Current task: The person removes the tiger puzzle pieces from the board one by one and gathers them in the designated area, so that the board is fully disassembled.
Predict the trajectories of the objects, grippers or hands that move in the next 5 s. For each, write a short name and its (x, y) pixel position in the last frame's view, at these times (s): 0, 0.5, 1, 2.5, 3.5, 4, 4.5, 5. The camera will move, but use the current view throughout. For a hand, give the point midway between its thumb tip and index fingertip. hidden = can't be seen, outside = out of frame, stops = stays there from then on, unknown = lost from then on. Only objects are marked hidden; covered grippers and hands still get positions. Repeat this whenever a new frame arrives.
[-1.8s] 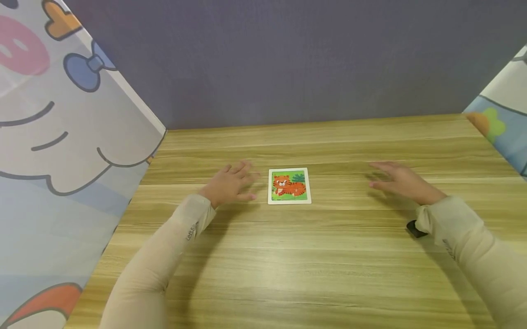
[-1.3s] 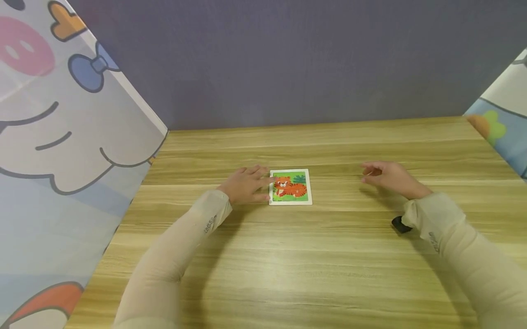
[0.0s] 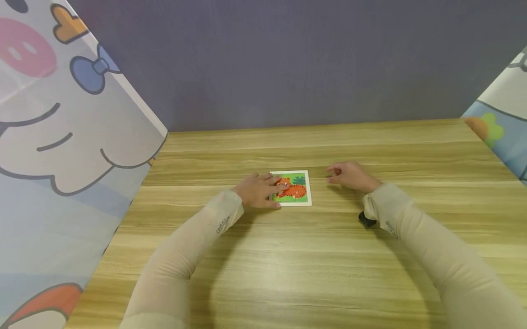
green puzzle piece with teal leaves: (300, 178) (300, 178) (300, 178) (300, 178) (298, 177) (302, 176) (310, 174) (323, 173)
right hand: (329, 177) (319, 179) (309, 178) (304, 179) (300, 176) (306, 172) (314, 170) (328, 169)

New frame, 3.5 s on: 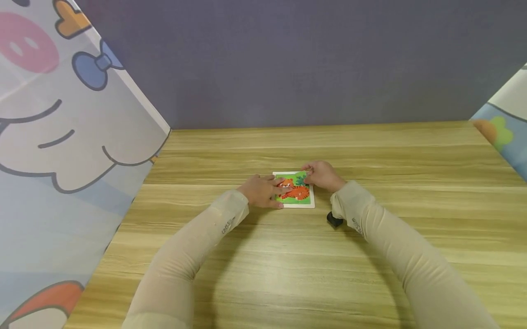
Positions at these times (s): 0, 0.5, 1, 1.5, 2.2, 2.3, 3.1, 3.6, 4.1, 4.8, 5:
green puzzle piece with teal leaves: (301, 178) (306, 177) (315, 175) (328, 174) (343, 172) (344, 172) (350, 168) (350, 167) (351, 169) stops
right hand: (303, 177) (310, 173) (318, 171) (333, 170) (351, 168) (351, 168) (357, 165) (357, 164) (358, 165) (359, 169) (358, 170)

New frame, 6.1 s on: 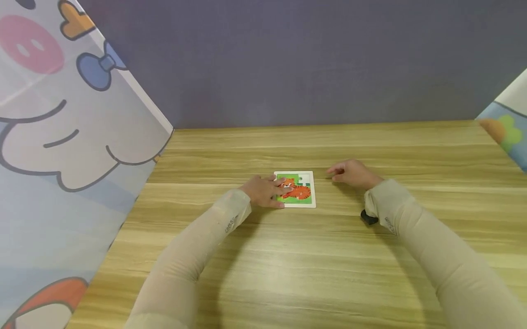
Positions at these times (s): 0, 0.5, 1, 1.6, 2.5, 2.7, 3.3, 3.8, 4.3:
orange puzzle piece with teal tips: (305, 189) (305, 189) (305, 189) (305, 189) (305, 190) (305, 190) (306, 186) (325, 182) (334, 184)
right hand: (332, 178) (318, 185) (310, 187) (308, 187) (310, 189) (309, 189) (311, 182) (328, 177) (338, 177)

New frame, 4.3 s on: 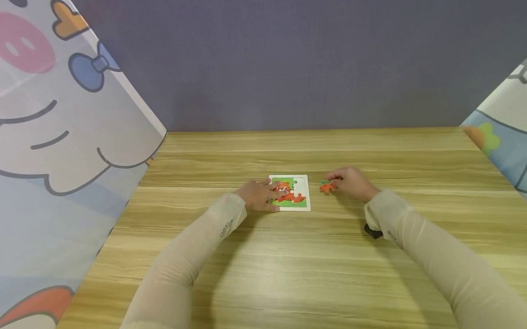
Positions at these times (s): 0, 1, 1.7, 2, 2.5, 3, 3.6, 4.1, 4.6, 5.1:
orange puzzle piece with teal tips: (327, 187) (344, 188) (355, 189) (354, 191) stops
right hand: (331, 181) (349, 182) (361, 181) (361, 185) (360, 187) (358, 188) (357, 189) (334, 188) (317, 191) (306, 199)

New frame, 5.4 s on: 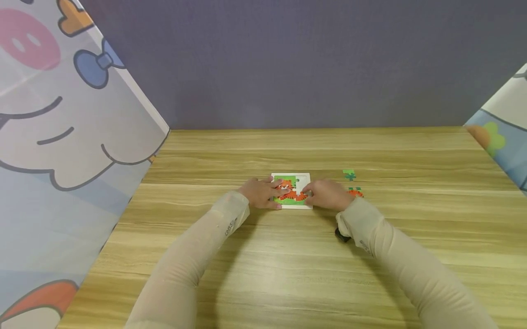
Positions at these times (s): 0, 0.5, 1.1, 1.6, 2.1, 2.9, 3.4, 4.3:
orange and green corner puzzle piece: (301, 200) (301, 200) (304, 201) (310, 198) (334, 201) (362, 207) (366, 210) (365, 210)
right hand: (305, 199) (305, 199) (307, 199) (315, 196) (337, 198) (366, 200) (374, 204) (368, 204)

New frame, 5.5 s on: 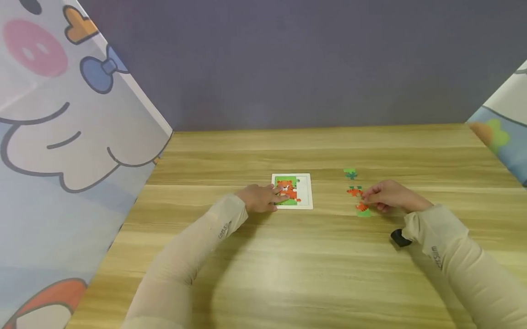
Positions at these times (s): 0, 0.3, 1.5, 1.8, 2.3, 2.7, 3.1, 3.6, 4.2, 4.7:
green edge puzzle piece with orange patch: (291, 180) (291, 180) (291, 180) (291, 180) (291, 180) (291, 180) (291, 180) (292, 180) (296, 180) (325, 171)
right hand: (366, 203) (355, 190) (310, 180) (305, 180) (301, 182) (300, 182) (299, 183) (298, 187) (302, 183) (333, 174)

